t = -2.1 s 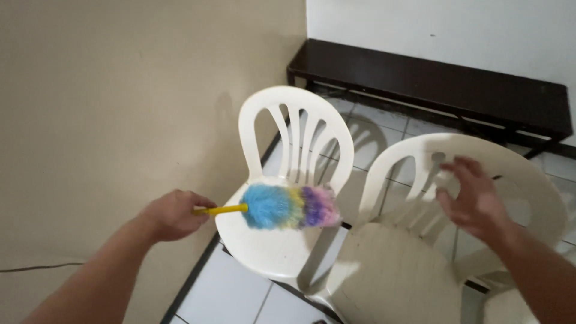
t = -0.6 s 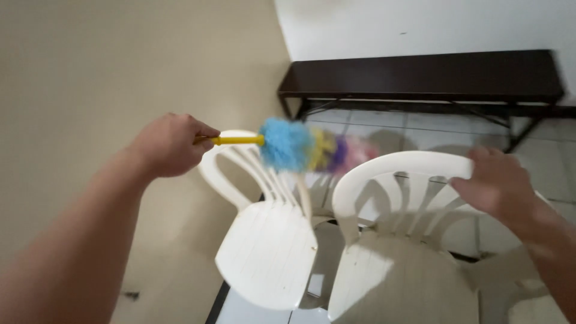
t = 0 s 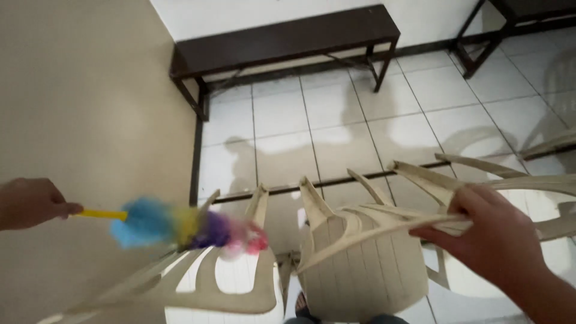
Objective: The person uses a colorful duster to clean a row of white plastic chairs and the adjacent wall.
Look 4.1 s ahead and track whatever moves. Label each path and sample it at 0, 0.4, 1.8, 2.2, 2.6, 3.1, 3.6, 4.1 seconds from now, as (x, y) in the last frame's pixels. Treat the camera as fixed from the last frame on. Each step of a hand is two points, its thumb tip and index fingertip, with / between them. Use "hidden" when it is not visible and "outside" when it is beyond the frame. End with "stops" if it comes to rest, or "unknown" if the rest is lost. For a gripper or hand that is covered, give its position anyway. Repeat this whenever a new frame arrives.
multicolored duster with yellow handle: (176, 227) (198, 167) (293, 186) (478, 118) (382, 140) (374, 173) (315, 184) (322, 147)
left hand: (82, 211)/(60, 220) (89, 240)/(70, 264) (245, 194)/(231, 200) (343, 188)/(340, 192) (346, 171)/(339, 172) (336, 198)/(332, 195) (271, 203)/(269, 201) (250, 165)/(233, 174)
right hand: (419, 243)/(462, 230) (420, 270)/(450, 257) outside/(387, 296) (358, 298)/(374, 305) (358, 303)/(383, 311) (350, 297)/(376, 307) (368, 282)/(391, 295) (387, 172)/(391, 167)

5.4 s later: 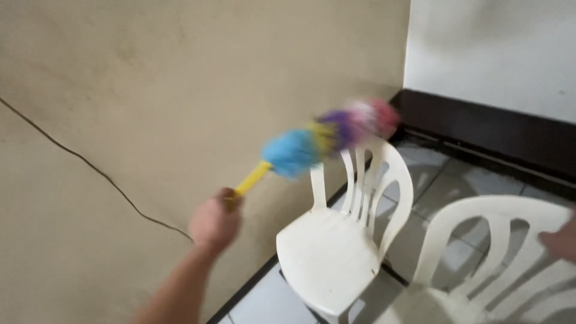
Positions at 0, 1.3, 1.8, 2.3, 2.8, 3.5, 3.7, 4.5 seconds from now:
multicolored duster with yellow handle: (317, 144) (154, 92) outside outside (19, 118) outside (58, 110) (116, 73)
left hand: (236, 199)/(231, 198) (114, 229)/(118, 244) (80, 272)/(105, 275) (91, 268)/(111, 278) (65, 265)/(85, 275) (77, 235)/(103, 244) (136, 231)/(149, 244) (142, 216)/(155, 231)
right hand: (523, 235)/(530, 231) (260, 113)/(253, 67) (222, 111)/(213, 61) (227, 118)/(226, 86) (222, 110)/(215, 82) (219, 110)/(204, 75) (217, 93)/(200, 69) (194, 87)/(176, 52)

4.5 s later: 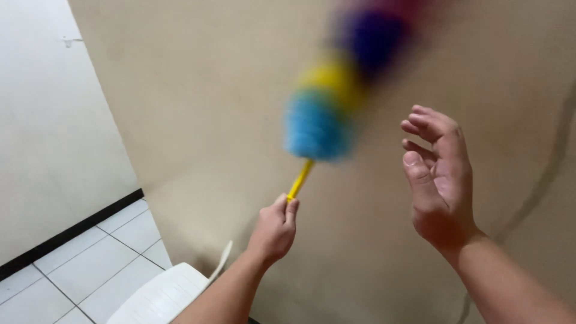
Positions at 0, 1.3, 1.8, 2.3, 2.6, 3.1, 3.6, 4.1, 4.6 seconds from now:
multicolored duster with yellow handle: (337, 86) (139, 152) (212, 70) (290, 69) (192, 60) (265, 32) outside (358, 42) (298, 78)
left hand: (289, 197)/(289, 211) (190, 175)/(193, 182) (213, 167)/(214, 181) (243, 145)/(238, 161) (221, 122)/(230, 141) (258, 91)/(259, 108) (275, 36)/(280, 54) (271, 105)/(266, 113) (253, 165)/(248, 179)
right hand: (410, 152)/(412, 115) (371, 149)/(381, 107) (366, 159)/(374, 122) (370, 166)/(377, 132) (361, 179)/(369, 144) (371, 171)/(387, 131) (402, 161)/(425, 121) (378, 153)/(392, 116) (358, 152)/(365, 112)

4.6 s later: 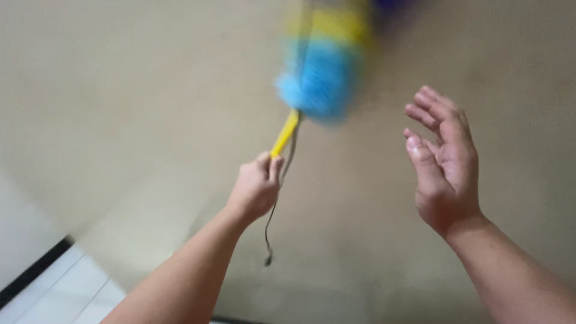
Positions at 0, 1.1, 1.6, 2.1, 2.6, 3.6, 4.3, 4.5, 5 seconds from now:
multicolored duster with yellow handle: (324, 54) outside hidden hidden hidden hidden hidden hidden hidden
left hand: (278, 155)/(272, 170) (120, 276)/(79, 294) unknown
right hand: (415, 141)/(422, 95) (288, 204)/(268, 171) unknown

